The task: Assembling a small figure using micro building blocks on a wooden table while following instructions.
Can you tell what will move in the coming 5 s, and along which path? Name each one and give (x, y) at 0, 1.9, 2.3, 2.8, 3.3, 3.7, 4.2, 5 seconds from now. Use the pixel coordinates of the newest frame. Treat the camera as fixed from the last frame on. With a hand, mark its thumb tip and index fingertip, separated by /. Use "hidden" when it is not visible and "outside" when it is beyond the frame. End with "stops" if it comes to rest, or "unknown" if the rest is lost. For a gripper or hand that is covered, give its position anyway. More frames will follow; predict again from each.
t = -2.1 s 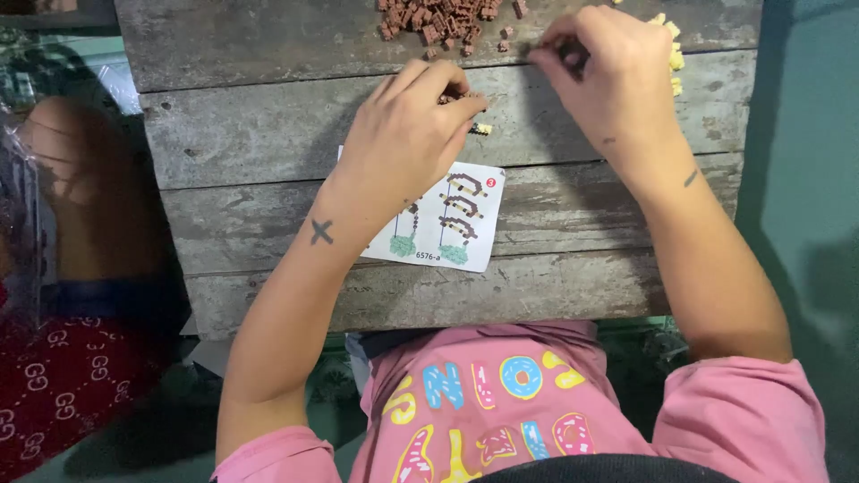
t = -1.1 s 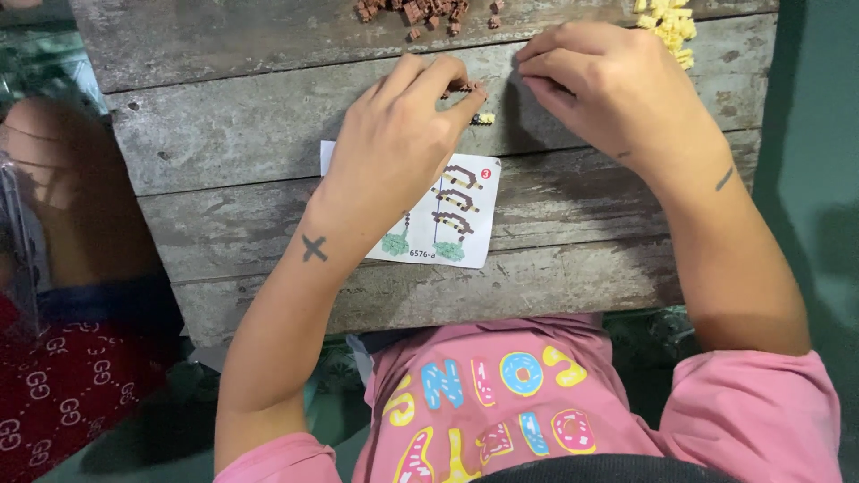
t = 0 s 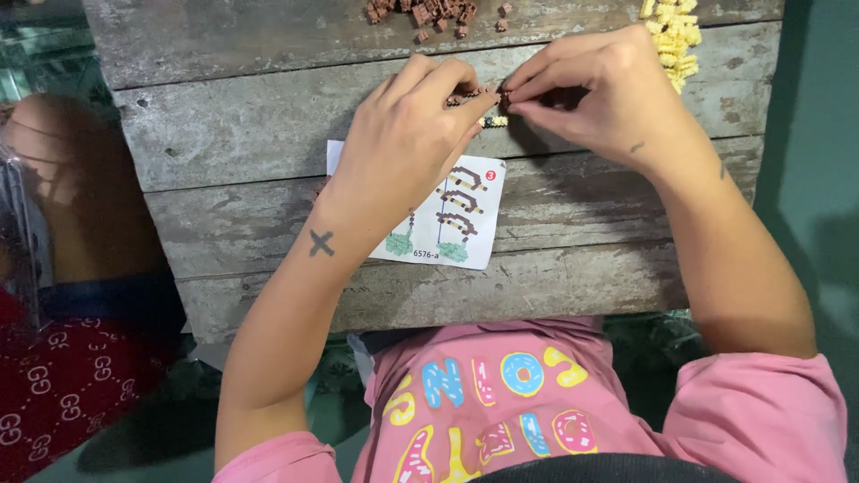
small brown block: hidden hidden hidden hidden hidden (540, 163) (529, 159) (527, 127)
left hand: (472, 117)/(481, 103) (416, 60)/(424, 42) (398, 47)/(410, 21) (406, 54)/(402, 53) (504, 152)/(498, 151) (509, 166)/(507, 167) (510, 166)/(506, 169) (490, 128)/(489, 119)
right hand: (506, 104)/(515, 101) outside (550, 38)/(542, 38) (541, 56)/(532, 54) (556, 98)/(549, 97) (553, 168)/(549, 170) (542, 164)/(540, 170) (533, 169)/(553, 166)

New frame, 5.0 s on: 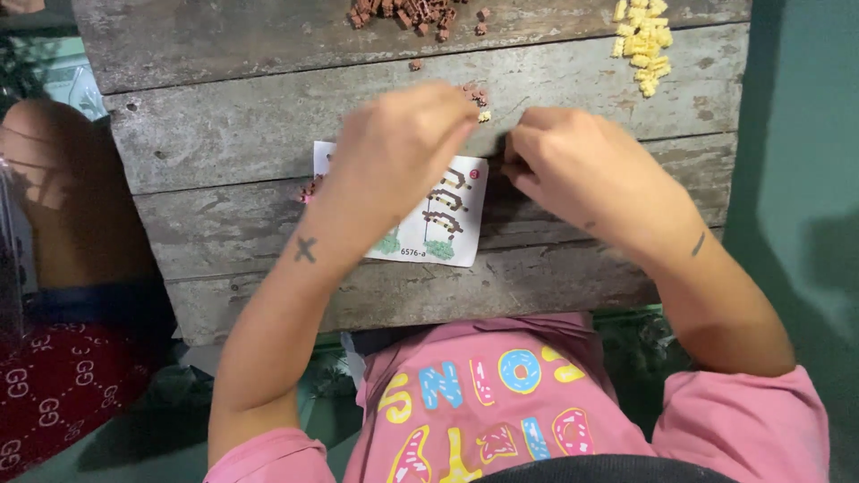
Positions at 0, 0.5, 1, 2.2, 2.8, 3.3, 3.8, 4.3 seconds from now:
brown and yellow block ring: (472, 102) (465, 112) (447, 121) (440, 117) (443, 117) (443, 121) (441, 121) (403, 104)
small brown block: (510, 124) (507, 102) (499, 104) hidden hidden hidden hidden hidden
left hand: (473, 125)/(472, 116) (465, 126)/(466, 84) (470, 128)/(480, 102) (475, 110)/(482, 104) (476, 111)/(478, 107) (480, 112)/(480, 109) (477, 112)/(484, 100) (471, 96)/(468, 54)
right hand: (518, 167)/(537, 163) (505, 105)/(503, 98) (503, 108)/(496, 96) (495, 113)/(491, 95) (494, 113)/(492, 97) (491, 113)/(490, 99) (496, 123)/(494, 95) (545, 20)/(528, 9)

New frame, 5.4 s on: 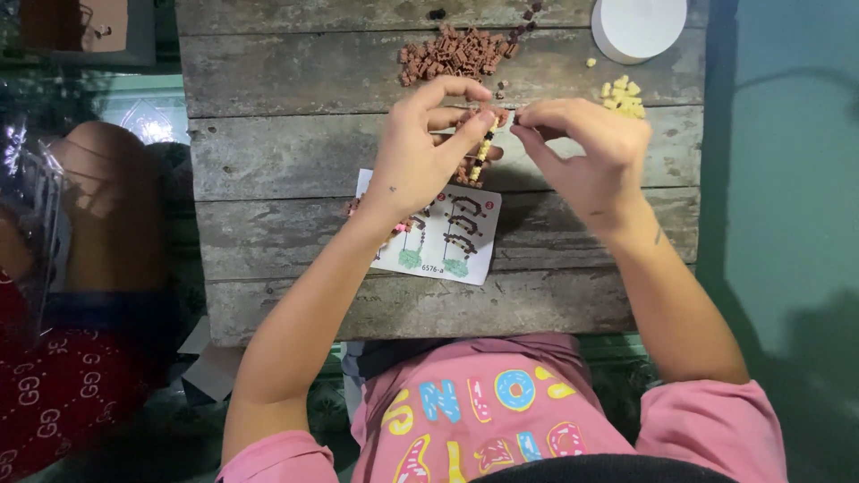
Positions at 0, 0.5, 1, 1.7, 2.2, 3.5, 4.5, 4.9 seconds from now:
brown and yellow block ring: (478, 145) (487, 144) (487, 148) (486, 148) (473, 131) (409, 81) (418, 88) (424, 91)
left hand: (491, 114)/(488, 102) (500, 127)/(503, 111) (499, 130)/(502, 113) (498, 132)/(501, 114) (497, 133)/(493, 111) (439, 84)/(436, 63) (442, 88)/(449, 60) (448, 93)/(456, 68)
right hand: (514, 121)/(523, 126) (509, 125)/(517, 128) (510, 127)/(517, 129) (512, 127)/(515, 132) (523, 125)/(510, 129) (496, 71)/(498, 62) unknown

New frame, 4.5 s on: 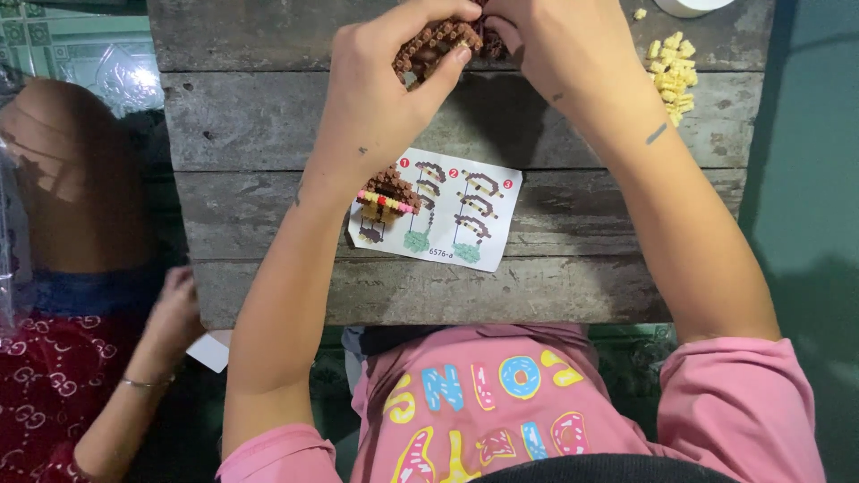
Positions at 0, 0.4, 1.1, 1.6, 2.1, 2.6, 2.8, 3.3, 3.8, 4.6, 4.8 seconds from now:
brown and yellow block ring: (435, 46) (442, 50) (432, 44) (484, 130) (479, 139) stops
left hand: (464, 47)/(475, 11) (470, 53)/(482, 21) (461, 43)/(472, 7) (498, 134)/(512, 114) (484, 141)/(496, 119) stops

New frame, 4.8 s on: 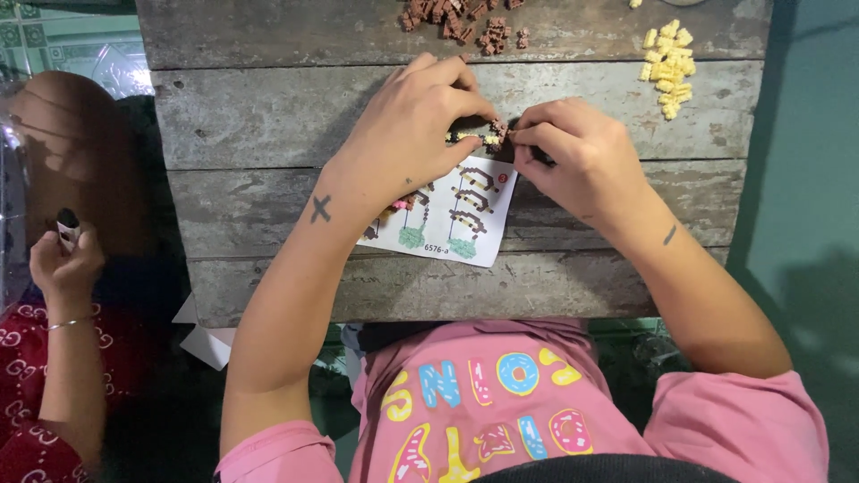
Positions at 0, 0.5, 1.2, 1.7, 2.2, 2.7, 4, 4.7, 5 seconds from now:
brown and yellow block ring: (478, 134) (485, 122) (483, 117) (486, 119) (495, 112) (502, 108) (504, 108) stops
left hand: (476, 138)/(489, 118) (483, 135)/(483, 103) (470, 127)/(461, 119) (467, 116)/(472, 86) (476, 123)/(456, 94) (467, 121)/(455, 102) (460, 103)/(449, 106) (462, 104)/(452, 108) (460, 97)/(457, 106)
right hand: (520, 140)/(522, 143) (565, 101)/(552, 92) (565, 103)/(552, 101) (556, 111)/(549, 111) (552, 122)/(549, 122) (558, 124)/(555, 130) (555, 113)/(554, 117) (559, 118)/(551, 115) (551, 112)/(549, 102)

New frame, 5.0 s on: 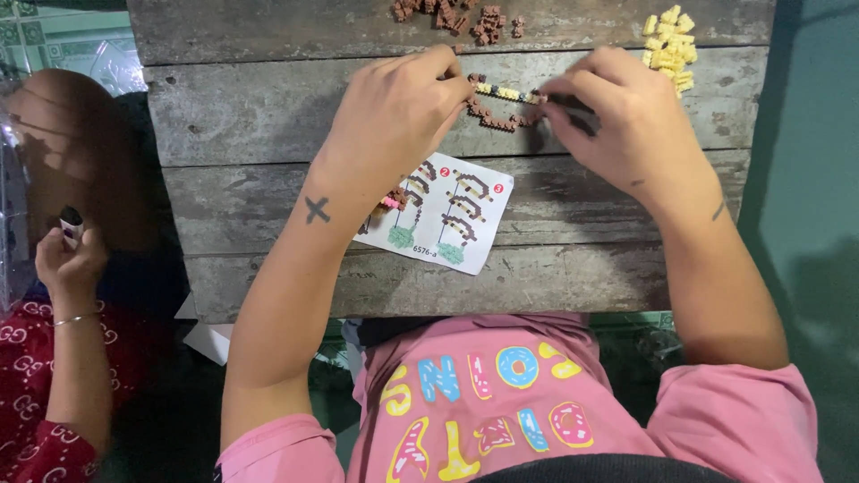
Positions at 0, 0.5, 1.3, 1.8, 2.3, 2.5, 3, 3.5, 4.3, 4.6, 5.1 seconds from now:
brown and yellow block ring: (506, 103) (538, 87) (542, 112) (531, 102) (530, 99) (529, 98) (535, 97) (530, 99) (521, 108) (518, 109) (469, 171)
partly built block figure with pink stripe: (391, 200) (391, 200) (382, 194) (384, 211) (385, 210) (387, 211) (401, 211) (408, 209) stops
left hand: (455, 90)/(452, 99) (448, 91)/(451, 80) (373, 206)/(372, 158) (380, 223)/(368, 183) (381, 224)/(366, 187) (382, 225)/(367, 188) (394, 223)/(381, 188) (402, 222)/(389, 185) (410, 223)/(389, 185) (410, 222)/(393, 187) (387, 227)/(379, 186)
right hand: (548, 104)/(546, 94) (539, 112)/(549, 81) (543, 119)/(540, 82) (530, 125)/(515, 108) (543, 111)/(515, 107) (541, 111)/(515, 106) (549, 107)/(517, 107) (548, 111)/(515, 112) (539, 118)/(509, 121) (537, 120)/(505, 124) (462, 190)/(453, 179)

